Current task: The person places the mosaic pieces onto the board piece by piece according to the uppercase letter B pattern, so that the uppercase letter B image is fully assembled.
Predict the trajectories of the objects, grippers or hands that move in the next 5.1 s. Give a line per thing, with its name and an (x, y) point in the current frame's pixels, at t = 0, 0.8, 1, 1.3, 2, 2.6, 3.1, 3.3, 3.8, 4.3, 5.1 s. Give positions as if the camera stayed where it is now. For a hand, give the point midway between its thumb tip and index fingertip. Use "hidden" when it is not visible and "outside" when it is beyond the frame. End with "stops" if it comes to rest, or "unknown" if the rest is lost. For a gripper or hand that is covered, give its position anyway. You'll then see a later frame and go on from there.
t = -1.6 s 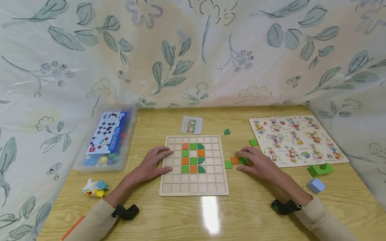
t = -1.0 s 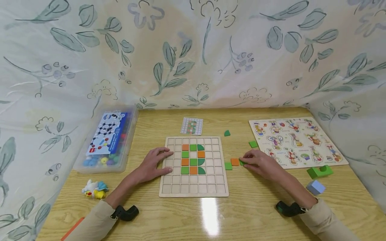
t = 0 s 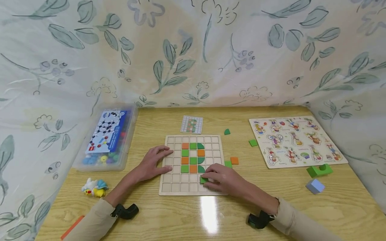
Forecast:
right hand: (205, 183) (203, 183) (200, 182) (201, 182) (213, 168) (221, 164) (229, 145) (232, 137) (230, 140) (231, 158) (234, 164)

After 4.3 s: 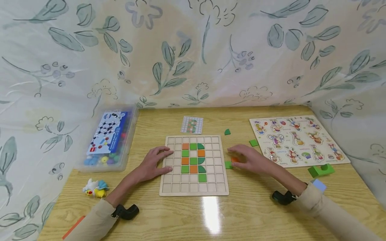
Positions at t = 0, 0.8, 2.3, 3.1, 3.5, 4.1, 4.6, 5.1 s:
wooden mosaic grid board: (194, 165) (194, 165) (194, 165) (192, 165) (191, 166) (181, 170) stops
orange square tile: (235, 160) (235, 162) (212, 184) (236, 149) (242, 144) (261, 132) (258, 136) (230, 157)
right hand: (231, 158) (234, 164) (212, 187) (237, 153) (246, 147) (264, 136) (259, 140) (232, 159)

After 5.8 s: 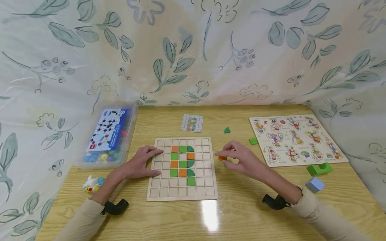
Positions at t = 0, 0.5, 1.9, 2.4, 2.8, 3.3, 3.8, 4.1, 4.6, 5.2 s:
orange square tile: (223, 157) (210, 162) (173, 179) stops
right hand: (221, 160) (209, 165) (172, 183) (174, 182) (174, 187) (181, 188) (213, 161) (222, 154) (241, 143) (244, 144)

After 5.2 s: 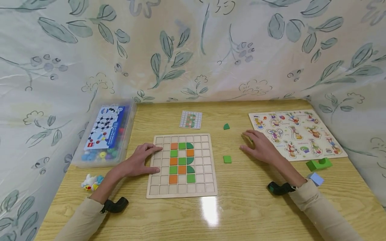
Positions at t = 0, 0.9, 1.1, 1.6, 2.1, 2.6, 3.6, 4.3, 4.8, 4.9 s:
green square tile: (252, 137) (252, 137) (252, 137) (252, 140) (250, 141) (250, 141) (250, 142) (250, 142) (249, 143) (246, 144)

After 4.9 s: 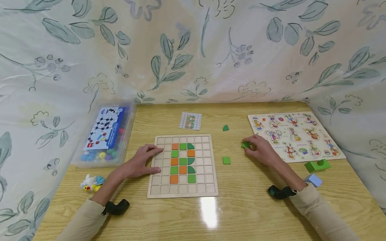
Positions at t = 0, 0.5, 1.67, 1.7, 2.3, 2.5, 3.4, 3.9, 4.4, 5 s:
green square tile: (245, 145) (193, 180) (171, 191) (171, 191) (172, 188) stops
right hand: (244, 146) (195, 181) (172, 193) (172, 193) (174, 191) (175, 192) (204, 173) (208, 169) (228, 155) (229, 154)

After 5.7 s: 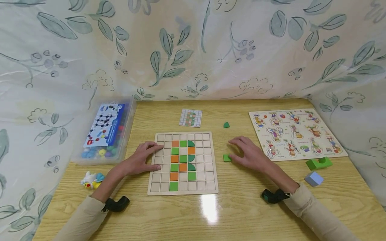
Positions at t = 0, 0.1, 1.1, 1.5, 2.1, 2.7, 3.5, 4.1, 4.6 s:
right hand: (230, 149) (230, 148) (229, 134) (228, 132) (228, 130) (228, 129) (228, 128) (227, 127) (227, 133)

